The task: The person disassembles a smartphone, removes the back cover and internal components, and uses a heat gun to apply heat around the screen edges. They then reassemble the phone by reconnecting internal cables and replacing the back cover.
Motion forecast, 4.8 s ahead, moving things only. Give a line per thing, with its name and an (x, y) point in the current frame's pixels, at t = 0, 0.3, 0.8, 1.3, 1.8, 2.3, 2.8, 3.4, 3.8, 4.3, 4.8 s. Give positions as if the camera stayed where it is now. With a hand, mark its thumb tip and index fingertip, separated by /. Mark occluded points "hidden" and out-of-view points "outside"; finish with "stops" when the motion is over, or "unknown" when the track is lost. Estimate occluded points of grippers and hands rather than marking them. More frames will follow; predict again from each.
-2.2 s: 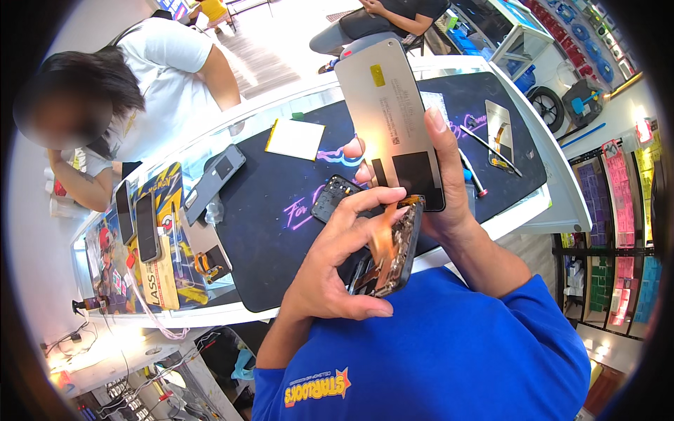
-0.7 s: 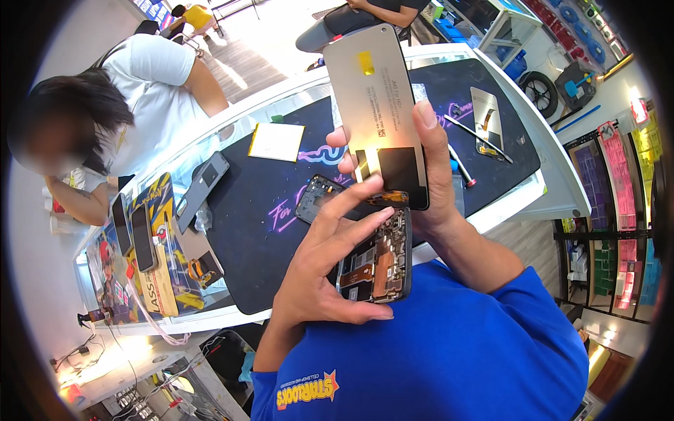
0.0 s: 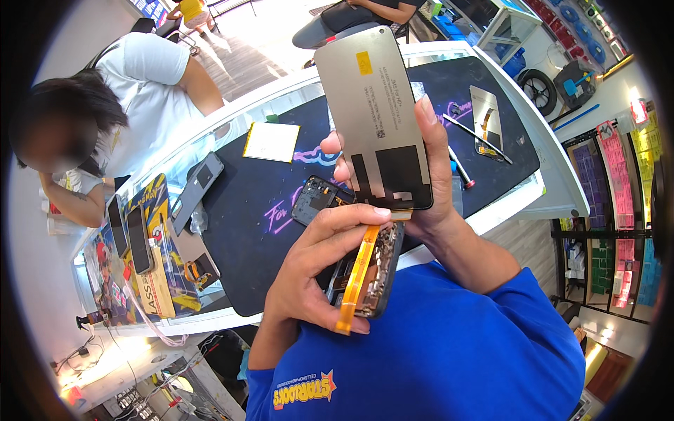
phone chassis with exposed circuit board: (363, 270) (365, 284) (361, 270) (339, 282) (281, 291) (386, 265) (387, 256) (256, 234) (235, 246) (215, 250) (239, 261)
phone display panel with orange flex cable: (374, 118) (388, 112) (380, 114) (391, 102) (396, 99) (379, 103) (374, 104) (372, 116) (301, 227) (255, 234) (238, 244)
left hand: (373, 330)/(383, 228) (381, 318)/(385, 234) (388, 321)/(369, 219) (354, 345)/(355, 226) (245, 364)/(326, 242) (401, 308)/(409, 217) (399, 297)/(408, 213) (197, 275)/(275, 156) (177, 271)/(212, 189) (206, 283)/(226, 191) (212, 300)/(221, 191)
right hand: (438, 97)/(340, 105) (456, 94)/(354, 93) (444, 96)/(347, 94) (448, 82)/(358, 79) (441, 79)/(368, 74) (426, 76)/(348, 81) (421, 77)/(344, 87) (407, 95)/(345, 107) (317, 258)/(291, 198) (296, 273)/(258, 208) (279, 284)/(241, 220)

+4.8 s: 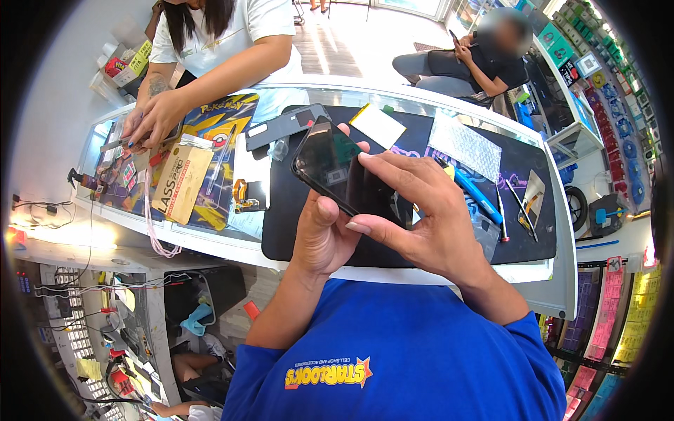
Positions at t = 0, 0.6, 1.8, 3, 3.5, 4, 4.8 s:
phone chassis with exposed circuit board: (339, 192) hidden hidden (328, 158) (335, 150) (335, 146) (330, 143)
left hand: (317, 203)/(341, 132) (324, 204)/(341, 132) (270, 160)/(337, 123) (231, 170)/(307, 89) (254, 168)/(313, 98) (265, 165)/(311, 95) (263, 164)/(308, 95)
right hand: (359, 231)/(367, 159) (357, 234)/(373, 164) (395, 236)/(363, 175) (403, 183)/(374, 184) (359, 185)/(353, 144) (357, 174)/(354, 148) (354, 169)/(344, 143)

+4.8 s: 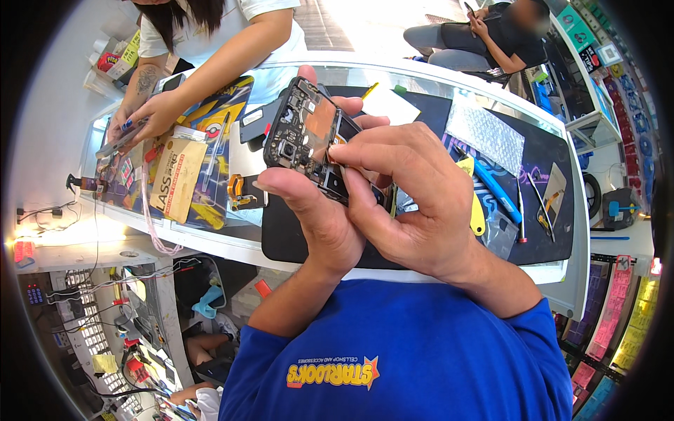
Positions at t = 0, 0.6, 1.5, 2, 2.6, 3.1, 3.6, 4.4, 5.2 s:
phone chassis with exposed circuit board: (326, 145) (323, 143) (320, 144) (323, 144) (327, 140) (336, 140) (333, 140) (338, 132) (342, 135)
left hand: (238, 190)/(301, 81) (236, 185)/(301, 80) (227, 196)/(290, 76) (226, 191)/(295, 73) (227, 186)/(311, 70) (240, 177)/(322, 71) (258, 173)/(349, 74) (254, 183)/(323, 66) (249, 172)/(320, 71)
right hand: (358, 173)/(343, 148) (350, 177)/(342, 140) (353, 176)/(340, 152) (356, 180)/(341, 155) (362, 178)/(342, 152) (376, 174)/(361, 141) (381, 173)/(368, 141) (379, 176)/(362, 149) (374, 178)/(357, 152)

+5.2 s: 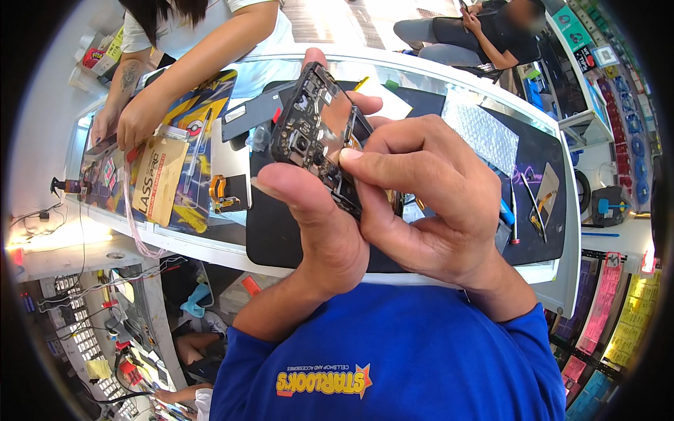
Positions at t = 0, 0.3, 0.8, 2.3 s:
left hand: (221, 193)/(306, 65) (213, 181)/(306, 66) (192, 153)/(322, 50) (192, 149)/(326, 54)
right hand: (365, 184)/(347, 159) (365, 191)/(342, 160) (397, 173)/(356, 136) (375, 213)/(346, 171)

